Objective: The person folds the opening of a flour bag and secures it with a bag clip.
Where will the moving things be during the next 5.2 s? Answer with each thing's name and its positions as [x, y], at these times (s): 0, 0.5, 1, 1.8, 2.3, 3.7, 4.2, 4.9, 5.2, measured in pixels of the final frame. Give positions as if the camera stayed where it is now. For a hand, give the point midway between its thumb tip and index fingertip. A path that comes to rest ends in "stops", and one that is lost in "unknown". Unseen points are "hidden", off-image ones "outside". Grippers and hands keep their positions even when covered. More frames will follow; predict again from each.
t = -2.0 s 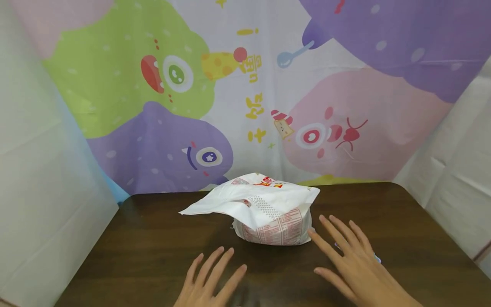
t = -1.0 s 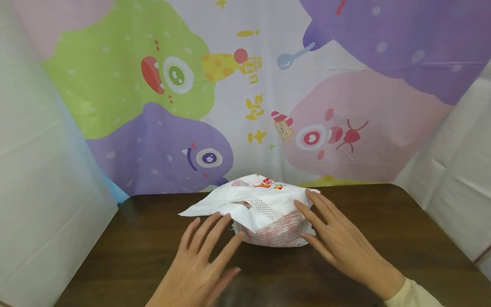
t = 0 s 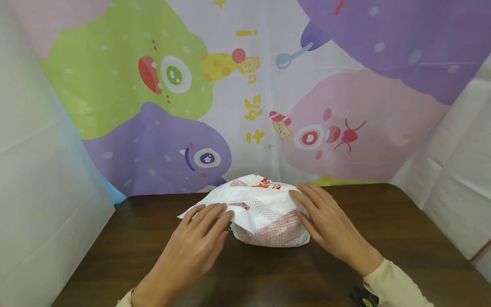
left hand: [228, 219] [229, 212] [222, 204] [217, 201] [206, 202] [198, 189] [199, 184] [200, 180] [201, 175]
right hand: [288, 200] [288, 196] [289, 196] [290, 192] [291, 190] [292, 190] [293, 189] [281, 182] [280, 180]

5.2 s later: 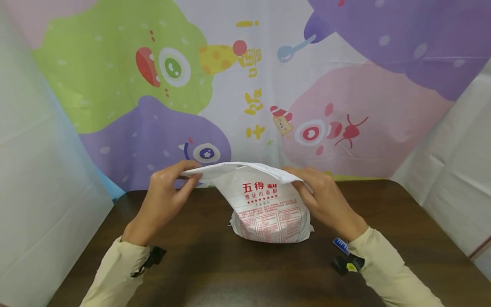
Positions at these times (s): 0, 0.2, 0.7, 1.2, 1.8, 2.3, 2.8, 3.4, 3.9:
white flour bag with red print: [264, 202] [264, 202] [264, 200] [264, 200] [264, 195] [267, 193] [268, 191] stops
left hand: [200, 171] [198, 168] [206, 177] [215, 178] [214, 174] [214, 172] [217, 172] [224, 168] [225, 165]
right hand: [281, 177] [282, 175] [283, 172] [285, 173] [291, 171] [297, 165] [301, 163] [297, 162] [297, 162]

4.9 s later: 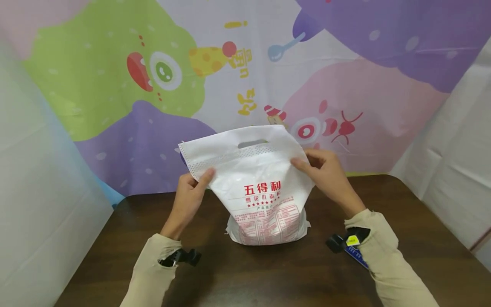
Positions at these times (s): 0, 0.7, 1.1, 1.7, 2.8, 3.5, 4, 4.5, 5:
left hand: [216, 170] [218, 170] [216, 172] [205, 176] [221, 150] [254, 147] [250, 145] stops
right hand: [287, 159] [282, 169] [283, 171] [290, 169] [292, 174] [293, 176] [295, 179] [299, 179] [301, 179]

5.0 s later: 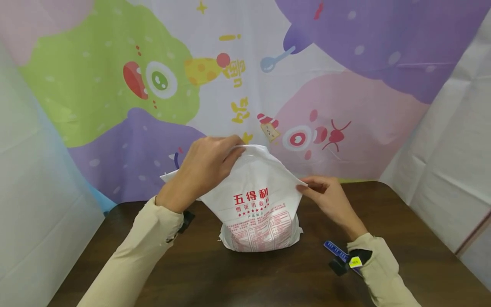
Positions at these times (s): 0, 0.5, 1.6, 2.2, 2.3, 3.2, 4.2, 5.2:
white flour bag with red print: [254, 200] [254, 203] [256, 211] stops
left hand: [242, 150] [235, 163] [225, 182] [221, 172] [221, 170] [227, 175] [231, 183] [230, 173]

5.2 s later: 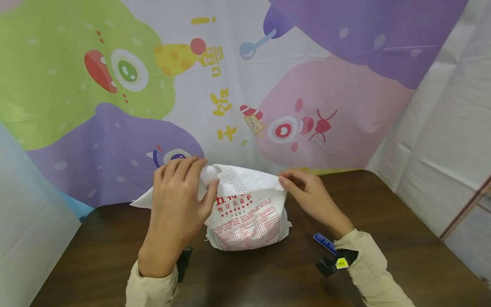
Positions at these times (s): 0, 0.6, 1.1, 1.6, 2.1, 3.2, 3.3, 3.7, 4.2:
left hand: [211, 170] [206, 176] [207, 178] [206, 176] [206, 176] [222, 175] stops
right hand: [275, 179] [275, 181] [277, 181] [269, 180] [237, 179] [231, 184] [232, 185] [239, 185] [249, 184]

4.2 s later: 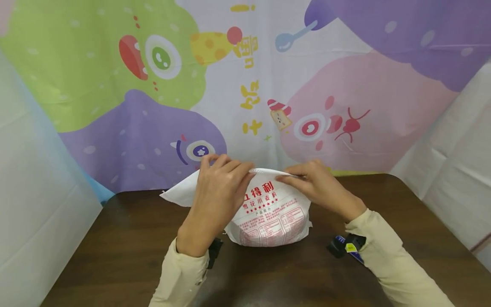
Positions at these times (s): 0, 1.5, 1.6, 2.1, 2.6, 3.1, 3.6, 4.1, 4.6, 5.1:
left hand: [252, 169] [250, 176] [249, 176] [252, 178] [250, 181] [252, 181] [252, 181] [247, 183] [241, 188] [236, 189]
right hand: [275, 181] [274, 183] [265, 182] [256, 183] [267, 184] [280, 187] [297, 189] [302, 189] stops

